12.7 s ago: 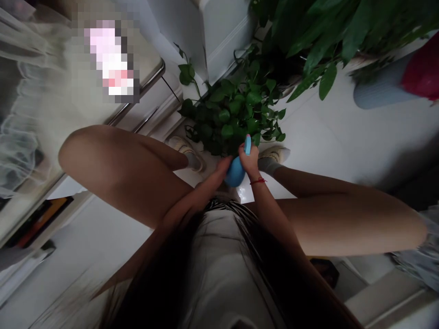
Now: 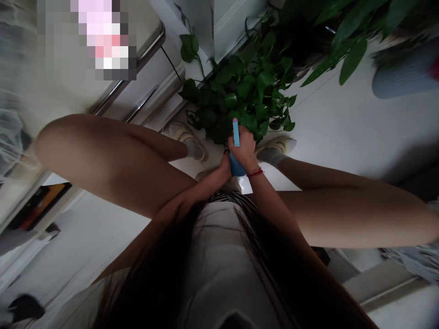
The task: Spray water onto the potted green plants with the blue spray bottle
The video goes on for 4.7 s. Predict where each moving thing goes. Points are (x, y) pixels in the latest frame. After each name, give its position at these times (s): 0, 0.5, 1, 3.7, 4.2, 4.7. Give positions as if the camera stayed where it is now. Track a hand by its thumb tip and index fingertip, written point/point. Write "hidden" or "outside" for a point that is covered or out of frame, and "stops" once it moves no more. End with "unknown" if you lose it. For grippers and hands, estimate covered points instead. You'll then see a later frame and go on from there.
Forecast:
blue spray bottle: (237, 158) (241, 152) (238, 165) (261, 155) stops
right hand: (226, 135)/(230, 134) (239, 134)/(241, 130) (238, 150)/(240, 147) (261, 136)/(267, 139) (267, 139)/(270, 133) unknown

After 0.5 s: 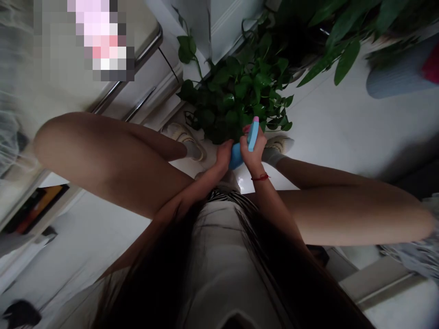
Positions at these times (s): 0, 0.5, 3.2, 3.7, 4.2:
blue spray bottle: (239, 152) (236, 165) (259, 155) stops
right hand: (237, 134)/(239, 130) (236, 150)/(238, 147) (259, 135)/(264, 138) (264, 138)/(268, 132) unknown

